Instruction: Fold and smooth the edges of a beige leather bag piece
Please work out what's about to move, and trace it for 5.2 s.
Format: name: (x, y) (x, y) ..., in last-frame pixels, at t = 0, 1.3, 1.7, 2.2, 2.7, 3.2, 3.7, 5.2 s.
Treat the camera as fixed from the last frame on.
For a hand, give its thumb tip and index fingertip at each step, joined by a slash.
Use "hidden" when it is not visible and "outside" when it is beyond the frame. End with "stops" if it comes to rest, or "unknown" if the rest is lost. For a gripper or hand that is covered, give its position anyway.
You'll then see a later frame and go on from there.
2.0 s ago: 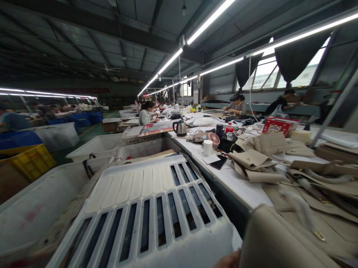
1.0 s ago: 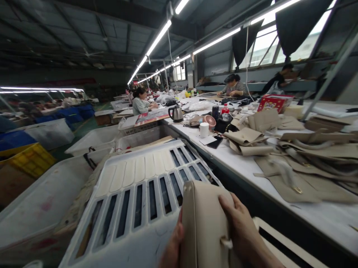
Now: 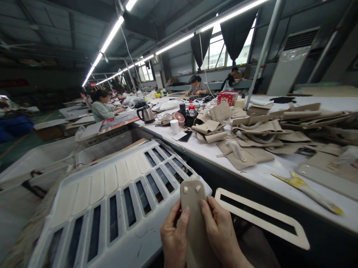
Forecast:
beige leather bag piece: (195, 223) (187, 248) (183, 250) (181, 234) (196, 227) (219, 225) (213, 227) (215, 228)
left hand: (186, 206)/(183, 199) outside/(172, 245) (181, 230)/(183, 239) (183, 212)/(185, 205) (191, 200)/(191, 190) (200, 185)/(212, 184) (208, 181)/(214, 184) (217, 196)/(218, 187)
right hand: (201, 201)/(201, 214) (204, 217)/(203, 207) (192, 230)/(190, 224) (191, 202)/(190, 199) (200, 202)/(196, 186) (218, 196)/(214, 186) (223, 196)/(217, 199) (231, 253)/(227, 266)

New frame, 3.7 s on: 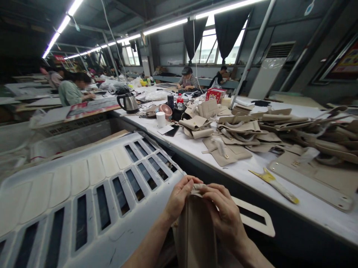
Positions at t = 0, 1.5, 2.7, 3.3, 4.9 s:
beige leather bag piece: (197, 231) (199, 234) (199, 236) (200, 231) (197, 245)
left hand: (194, 181)/(200, 184) (202, 197)/(203, 186) (203, 199)/(199, 183) (197, 194)/(193, 184) (190, 229)/(184, 211)
right hand: (208, 197)/(202, 201) (216, 265)/outside (200, 194)/(199, 192) (202, 207)/(205, 202) (203, 239)/(203, 223)

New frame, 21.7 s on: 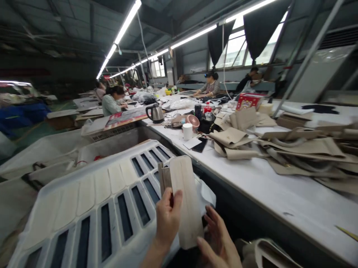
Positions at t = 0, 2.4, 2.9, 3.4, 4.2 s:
beige leather bag piece: (271, 257) outside outside outside outside
cream oblong insert panel: (186, 201) outside outside outside outside
right hand: (201, 241)/(206, 212) outside outside outside outside

